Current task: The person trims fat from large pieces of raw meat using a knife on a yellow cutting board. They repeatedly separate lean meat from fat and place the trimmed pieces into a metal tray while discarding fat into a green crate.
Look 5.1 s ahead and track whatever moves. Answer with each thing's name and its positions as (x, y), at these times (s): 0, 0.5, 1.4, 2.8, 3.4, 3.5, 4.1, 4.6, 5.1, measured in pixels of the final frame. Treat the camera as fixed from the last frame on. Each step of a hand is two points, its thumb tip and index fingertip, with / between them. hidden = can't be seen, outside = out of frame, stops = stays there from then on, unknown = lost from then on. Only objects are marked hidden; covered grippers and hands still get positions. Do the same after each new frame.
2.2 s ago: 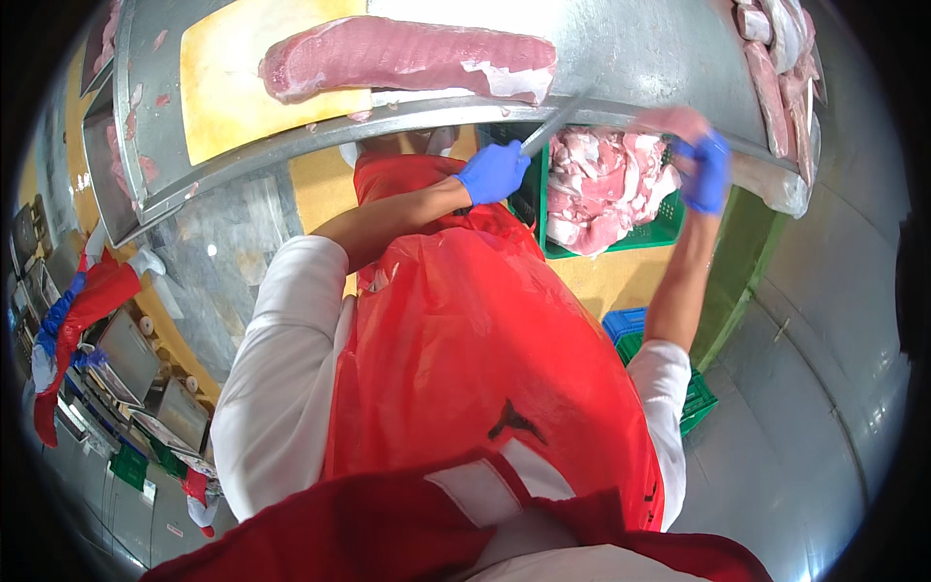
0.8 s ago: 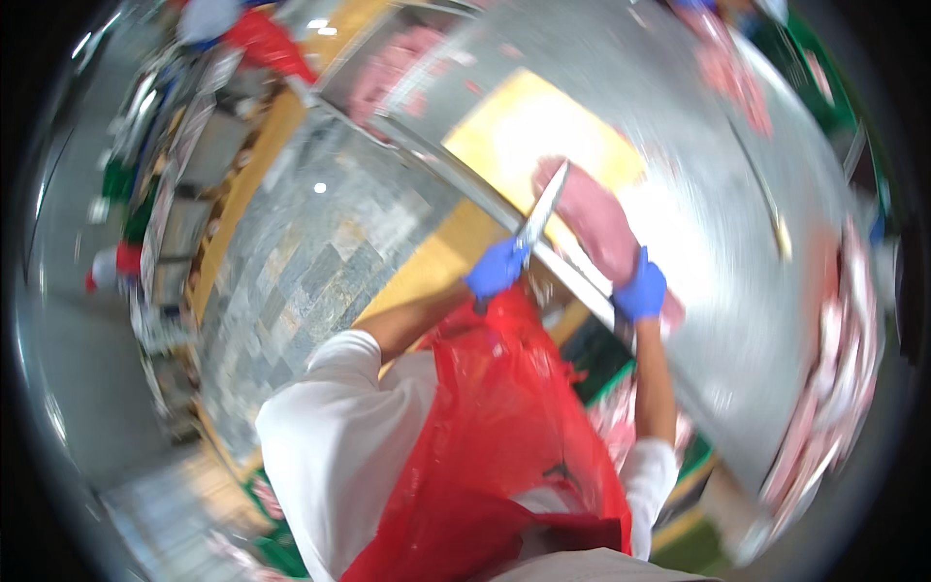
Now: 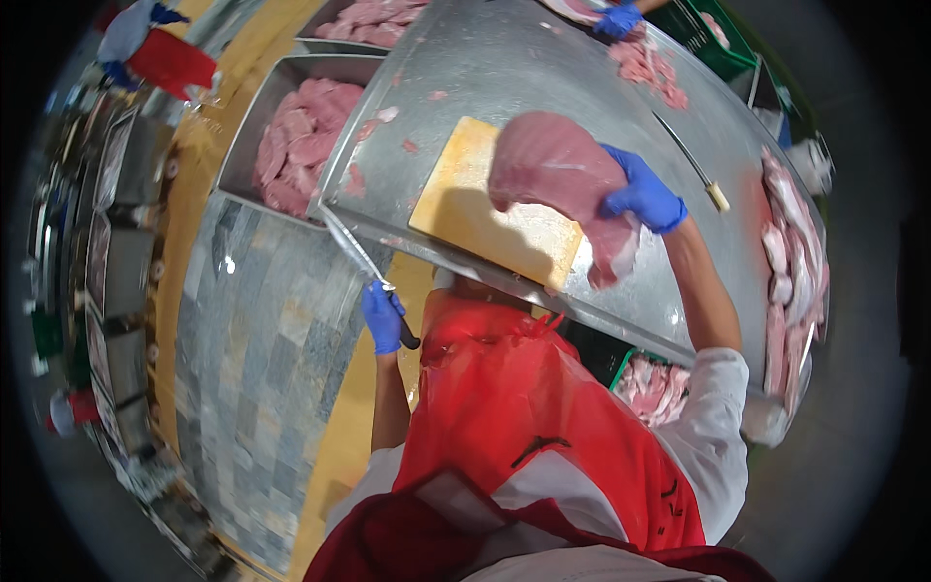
large butcher knife: (365, 263) (370, 209) (530, 197) (540, 209) (534, 218) (538, 219) (537, 234) (546, 237) (555, 245)
long lean pink pork loin: (575, 172) (493, 181) stops
fatty meat trimming: hidden hidden hidden hidden hidden (544, 234) (551, 243) (564, 244) (584, 249)
left hand: (377, 281)/(387, 287) (378, 244)/(381, 241) (512, 217)/(505, 221) (517, 217)/(507, 222) (513, 229)/(504, 231) (520, 229)/(512, 231) (518, 241)/(509, 244) (530, 253)/(522, 252) (547, 263)/(536, 263)
right hand: (599, 203)/(576, 158) (538, 245)/(562, 212) (554, 253)/(567, 227) (539, 221)/(544, 231) (542, 224)/(541, 237) (546, 227)/(545, 240) (560, 247)/(557, 247) (590, 248)/(585, 251) (623, 242)/(619, 249)

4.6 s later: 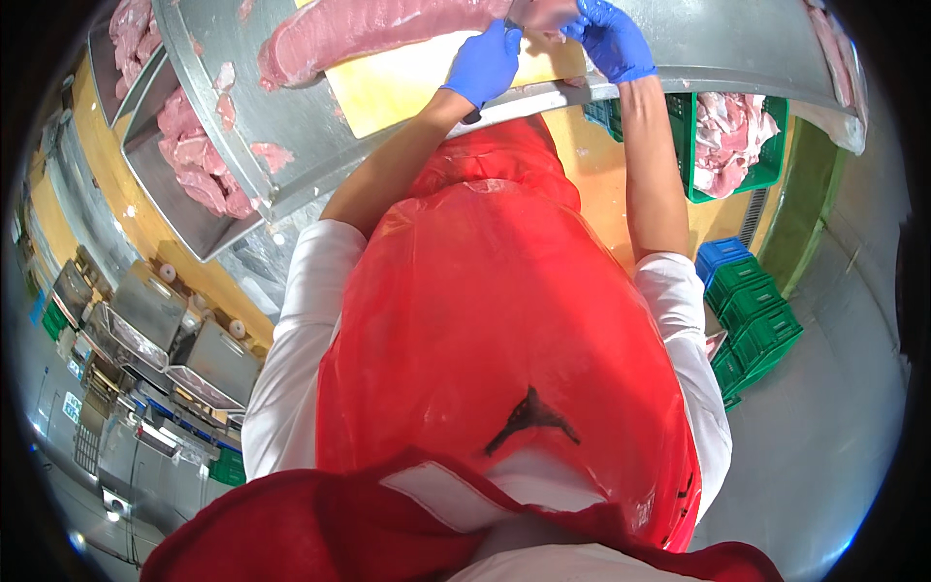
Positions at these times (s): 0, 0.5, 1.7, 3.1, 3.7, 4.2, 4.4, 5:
large butcher knife: (515, 17) (533, 20) (345, 38) outside (420, 101) (335, 152) (327, 123) (351, 91)
long lean pink pork loin: (407, 17) (407, 17) (407, 17) (407, 17) (407, 17) outside outside outside
fatty meat trimming: (547, 16) (579, 11) (797, 174) hidden hidden hidden hidden hidden
left hand: (512, 48)/(501, 51) (541, 46)/(527, 52) (384, 64)/(391, 72) (541, 30)/(525, 36) (440, 167)/(413, 143) (393, 184)/(361, 175) (381, 158)/(347, 147) (341, 149)/(328, 137)
right hand: (584, 5)/(581, 11) outside (788, 197)/(786, 195) (632, 40)/(625, 33) (552, 43)/(556, 1) outside outside outside

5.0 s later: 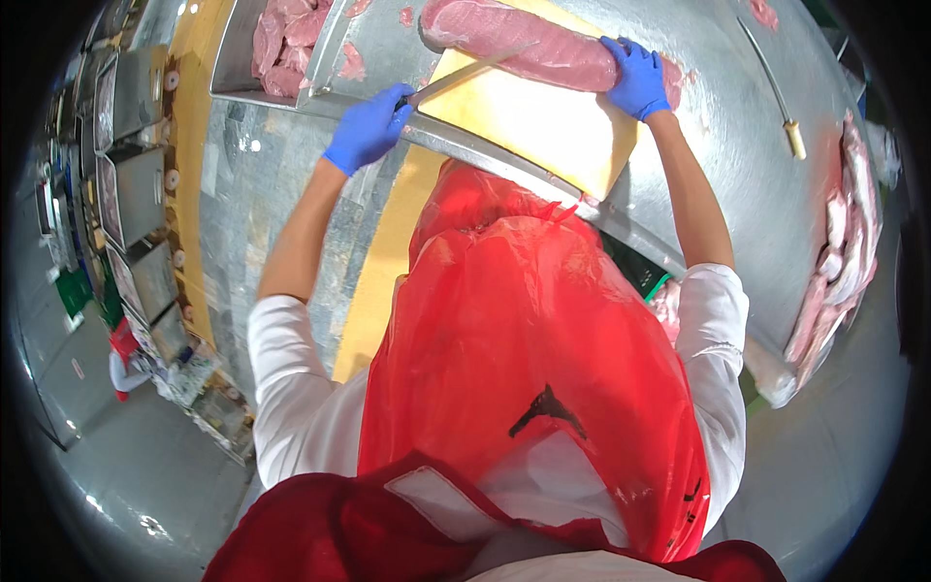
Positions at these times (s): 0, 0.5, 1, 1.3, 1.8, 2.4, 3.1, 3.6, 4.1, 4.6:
large butcher knife: (454, 77) (487, 53) (418, 29) (314, 5) (339, 36) (356, 81) (535, 58) (400, 36) (379, 42) (388, 75)
long lean pink pork loin: (545, 48) (538, 58) (519, 66) (520, 54) (563, 46) stops
small pink meat scrap: hidden hidden hidden hidden hidden (493, 75) (530, 73) (529, 116) hidden hidden
left hand: (407, 107)/(407, 91) (451, 38)/(463, 33) (368, 26)/(382, 20) (275, 20)/(284, 10) (341, 84)/(339, 92) (356, 132)/(359, 136) (503, 58)/(506, 50) (361, 43)/(372, 32) (358, 90)/(356, 97) (387, 128)/(388, 137)
right hand: (601, 85)/(600, 39) (615, 92)/(632, 46) (616, 86)/(631, 51) (617, 81)/(632, 46) (464, 85)/(467, 60) (493, 75)/(498, 74) (529, 88)/(542, 86) (536, 129)/(534, 128) (665, 321)/(668, 332) (603, 82)/(621, 42)

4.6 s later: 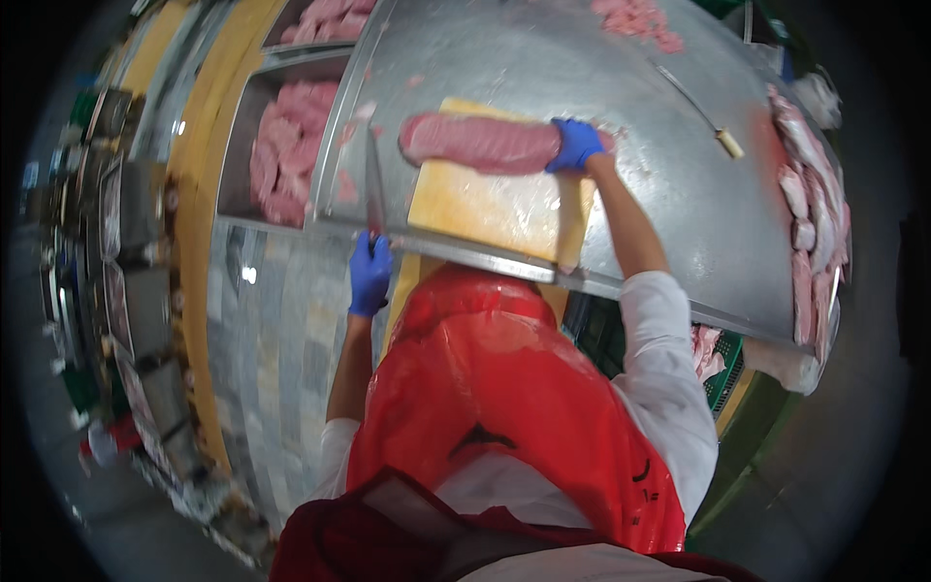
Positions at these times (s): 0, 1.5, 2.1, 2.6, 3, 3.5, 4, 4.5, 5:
large butcher knife: (374, 196) (413, 233) (312, 290) (279, 283) (314, 207) (442, 176) (638, 173) (551, 178) (232, 317)
long lean pink pork loin: (503, 144) (460, 151) (463, 145) (293, 166) hidden hidden hidden hidden hidden
honing steel with cream handle: (703, 115) (703, 115) (703, 115) (703, 115) (703, 115) (685, 107) (598, 133) (522, 159) (353, 232)
left hand: (381, 242)/(383, 251) (409, 285)/(401, 287) (332, 314)/(335, 318) (297, 299)/(302, 302) (326, 234)/(325, 232) (437, 226)/(429, 232) (599, 179)/(592, 172) (454, 196)/(448, 190) (315, 294)/(312, 294)
right hand: (548, 165)/(554, 125) (567, 145)/(560, 146) (471, 172)/(477, 116) (287, 130)/(302, 124) (596, 200)/(604, 195) (714, 148)/(723, 142) (640, 211)/(634, 206) (573, 248)/(559, 231) (460, 301)/(446, 293)

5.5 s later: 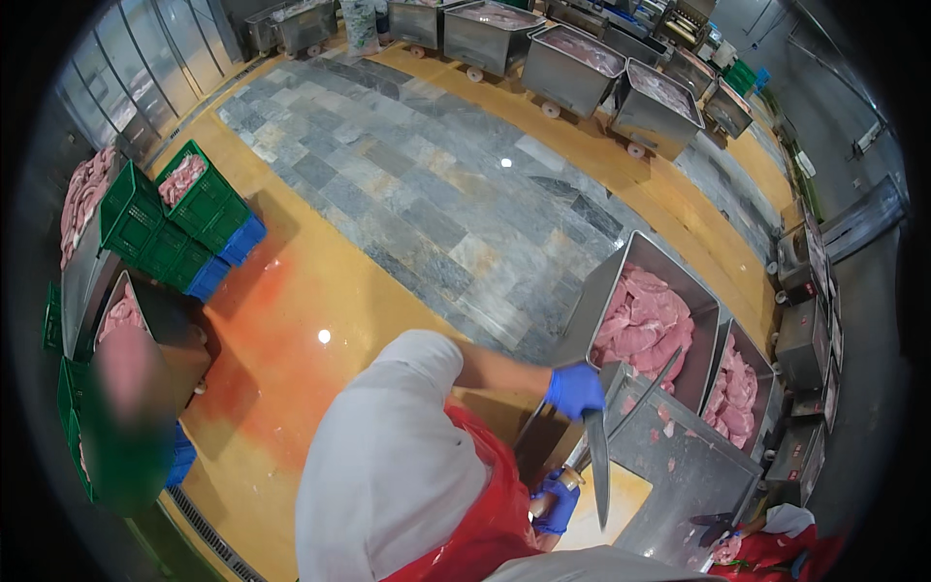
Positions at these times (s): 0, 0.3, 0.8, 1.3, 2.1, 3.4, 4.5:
large butcher knife: (598, 451) (603, 451) (587, 467) (584, 330) (574, 500) (589, 490) (572, 456)
honing steel with cream handle: (618, 426) (618, 437) (609, 421) (613, 458) (596, 532) outside outside
left hand: (584, 354)/(582, 349) (576, 406)/(581, 400) (569, 420)/(578, 412) (569, 391)/(569, 382) (589, 480)/(591, 478) (561, 492)/(564, 479) (530, 471)/(517, 461)
right hand: (549, 486)/(553, 481) (548, 491)/(556, 478) (536, 484)/(545, 474) (543, 498)/(542, 498) (523, 553)/(524, 551) outside outside

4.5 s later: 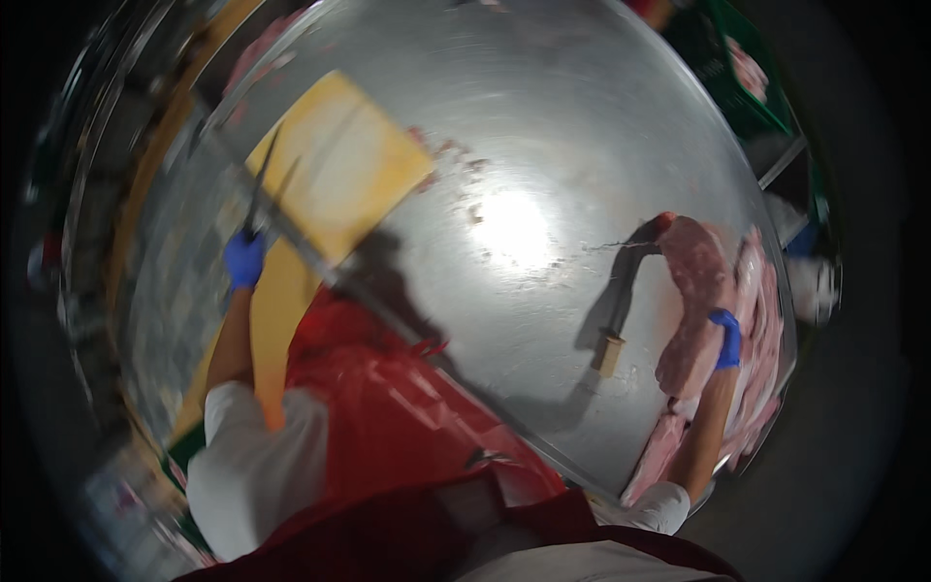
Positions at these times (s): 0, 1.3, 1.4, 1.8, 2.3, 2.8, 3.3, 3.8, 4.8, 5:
large butcher knife: (259, 186) (272, 124) (285, 120) (302, 122) (293, 163) (292, 150) (236, 136) (281, 143) (293, 162) (301, 145)
fat-covered pork loin: (698, 303) (345, 163) stops
left hand: (259, 235)/(253, 246) (259, 151)/(266, 141) (271, 144)/(278, 136) (282, 153)/(286, 147) (285, 180)/(288, 176) (286, 176)/(289, 180) (229, 160)/(232, 167) (264, 165)/(268, 167) (279, 186)/(286, 184) (291, 175)/(294, 176)
right hand: (712, 318)/(702, 299) (243, 228)/(252, 214) (245, 254)/(251, 246) (303, 224)/(315, 213) (343, 160)/(364, 131) (338, 161)/(359, 130) (301, 157)/(308, 143) (302, 159)/(323, 162) (316, 135)/(317, 147) (317, 134)/(318, 142)

